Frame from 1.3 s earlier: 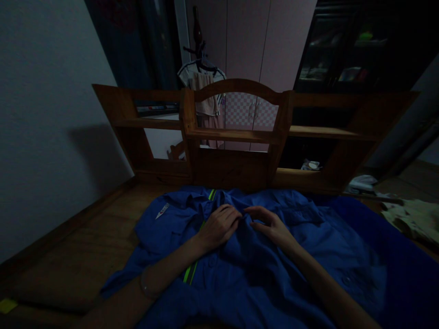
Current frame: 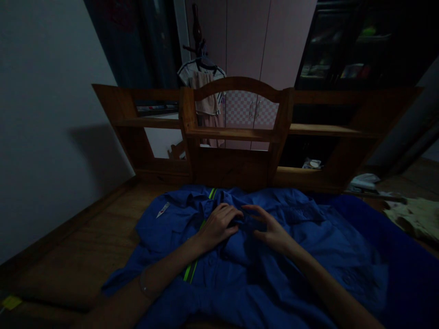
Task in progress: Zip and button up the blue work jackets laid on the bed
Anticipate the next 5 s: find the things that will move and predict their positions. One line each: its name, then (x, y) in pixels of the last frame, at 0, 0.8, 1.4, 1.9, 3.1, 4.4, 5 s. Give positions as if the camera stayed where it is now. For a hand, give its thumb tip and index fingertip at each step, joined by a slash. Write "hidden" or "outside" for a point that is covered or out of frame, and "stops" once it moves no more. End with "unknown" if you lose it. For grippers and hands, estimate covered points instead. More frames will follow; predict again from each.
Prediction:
left hand: (238, 226)/(244, 217) (236, 226)/(243, 219) (237, 226)/(244, 219) (238, 226)/(244, 221) (236, 219)/(241, 215) (235, 213)/(235, 210) (235, 213)/(235, 209)
right hand: (258, 235)/(245, 208) (259, 235)/(246, 210) (260, 235)/(246, 211) (260, 236)/(246, 211) (248, 230)/(245, 213) (245, 234)/(241, 220) (252, 236)/(239, 232)

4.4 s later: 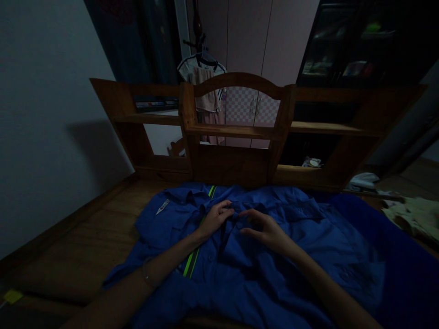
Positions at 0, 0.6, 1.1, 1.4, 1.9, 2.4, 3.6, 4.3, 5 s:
right hand: (245, 231)/(241, 217) (252, 234)/(238, 230) (249, 253)/(236, 239) (250, 252)/(237, 242) (249, 261)/(241, 248) (251, 257)/(240, 252) (247, 241)/(253, 233) (256, 226)/(257, 218) (251, 220)/(251, 218)

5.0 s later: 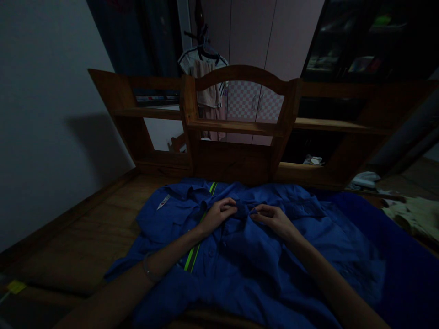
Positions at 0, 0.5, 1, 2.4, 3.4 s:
lighter blue work jacket with reflective stripe: (244, 250) (244, 250) (243, 250) hidden (72, 230)
left hand: (238, 209)/(237, 206) (243, 214)/(242, 212) (215, 187)/(214, 181) unknown
right hand: (253, 216)/(252, 215) (253, 220)/(248, 214) (283, 197)/(278, 195) (346, 198)/(336, 190) (330, 199)/(322, 196)

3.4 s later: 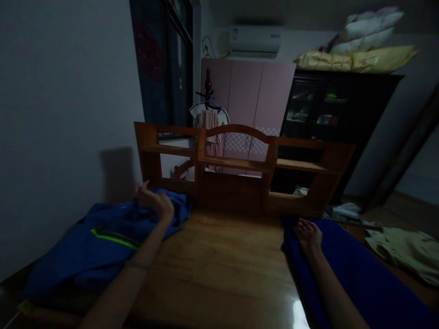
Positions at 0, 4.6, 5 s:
dark royal blue work jacket with reflective stripe: (350, 276) (265, 257) (266, 260)
left hand: (167, 195)/(156, 183) (190, 192)/(206, 195) (218, 189)/(235, 198)
right hand: (309, 223)/(303, 220) (314, 233)/(318, 221) (258, 235)/(255, 224)

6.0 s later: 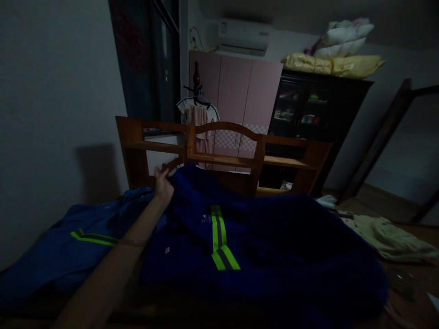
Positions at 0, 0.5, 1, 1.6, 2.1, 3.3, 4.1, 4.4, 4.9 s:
dark royal blue work jacket with reflective stripe: (261, 242) (261, 265) (240, 265) (256, 266) (258, 259) (253, 252) stops
left hand: (175, 172)/(173, 165) (234, 304)/(247, 263) (180, 276)/(206, 259) (215, 307)/(228, 266) (217, 247)/(228, 241) (212, 225)/(225, 214) (223, 228)/(224, 228) stops

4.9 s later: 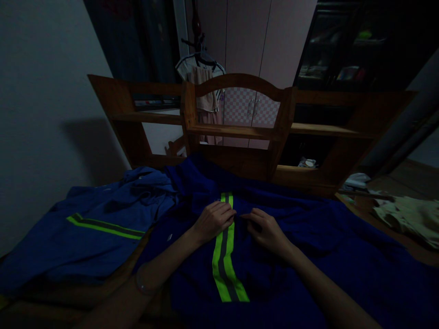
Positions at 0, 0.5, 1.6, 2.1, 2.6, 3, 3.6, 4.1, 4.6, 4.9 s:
left hand: (233, 217)/(236, 214) (237, 224)/(240, 223) (237, 217)/(242, 211) (230, 207)/(237, 202) (231, 206)/(236, 205) (230, 206)/(237, 205) (234, 212)/(238, 206) stops
right hand: (249, 223)/(241, 217) (247, 221)/(240, 220) (248, 219)/(246, 219) (252, 218)/(246, 212) (252, 216)/(247, 214) (253, 216)/(247, 213) (256, 214)/(250, 210) stops

